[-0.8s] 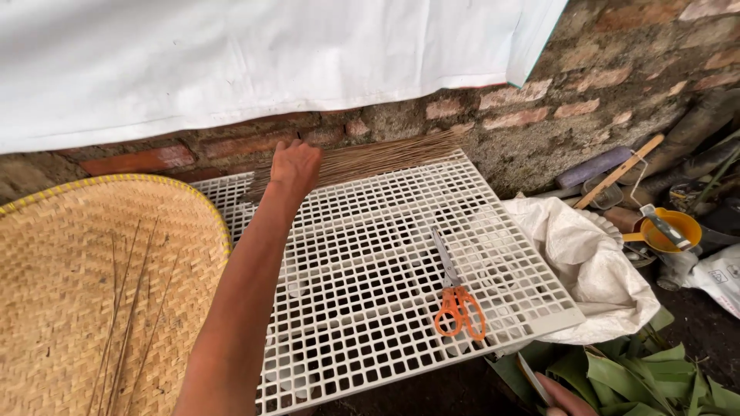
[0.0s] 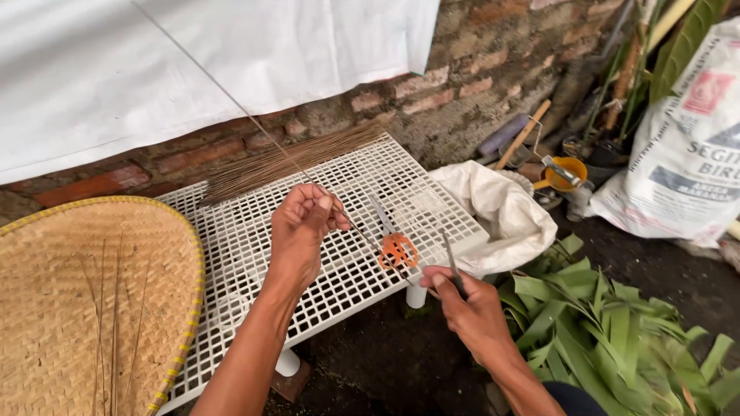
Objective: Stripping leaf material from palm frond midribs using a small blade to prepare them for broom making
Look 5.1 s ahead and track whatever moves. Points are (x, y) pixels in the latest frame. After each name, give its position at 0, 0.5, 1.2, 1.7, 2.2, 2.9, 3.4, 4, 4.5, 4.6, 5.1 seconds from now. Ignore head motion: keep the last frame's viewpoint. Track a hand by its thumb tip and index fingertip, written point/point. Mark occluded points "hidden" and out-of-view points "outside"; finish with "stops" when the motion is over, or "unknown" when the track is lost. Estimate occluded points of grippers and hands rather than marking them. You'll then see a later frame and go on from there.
thin brown palm midrib: (289, 157) (299, 171) (262, 247) (337, 234) (326, 227) (321, 226) (329, 230) (332, 231) stops
small dark-handled knife: (454, 272) (449, 282) (454, 279) (479, 302) (457, 296) (447, 270) (434, 282) (430, 289) stops
left hand: (331, 198)/(332, 199) (338, 210)/(341, 222) (415, 284)/(412, 291) (426, 296)/(430, 308) (401, 280)/(406, 281) (403, 281)/(409, 286) (405, 278)/(410, 283) (409, 280)/(413, 285) stops
right hand: (438, 278)/(424, 272) (423, 291)/(417, 287) (435, 282)/(426, 280) (450, 314)/(440, 312) (466, 307)/(446, 296) (450, 294)/(445, 277) (440, 306)/(432, 289) stops

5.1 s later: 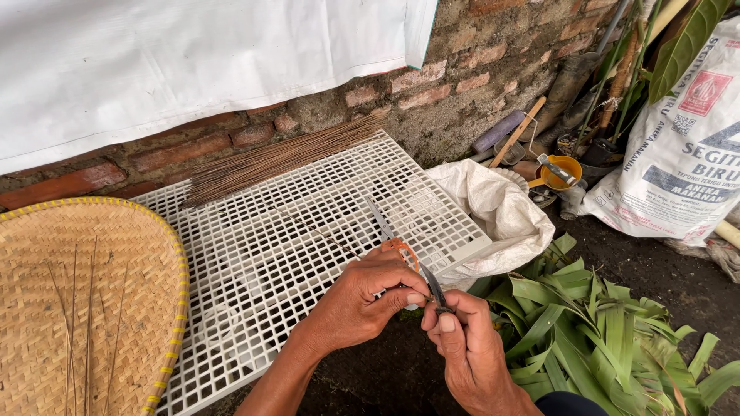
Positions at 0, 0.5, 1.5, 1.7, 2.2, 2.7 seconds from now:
small dark-handled knife: (437, 296) (437, 297) (437, 296) (438, 299) (437, 299) (443, 321)
left hand: (422, 292)/(426, 301) (422, 291)/(428, 298) (425, 294)/(430, 300) (426, 293)/(429, 302) (417, 294)/(428, 304) (425, 302)/(429, 317)
right hand: (446, 323)/(442, 300) (447, 325)/(444, 300) (447, 327)/(444, 301) (447, 328)/(445, 303) (446, 329)/(445, 303) (442, 330)/(432, 321)

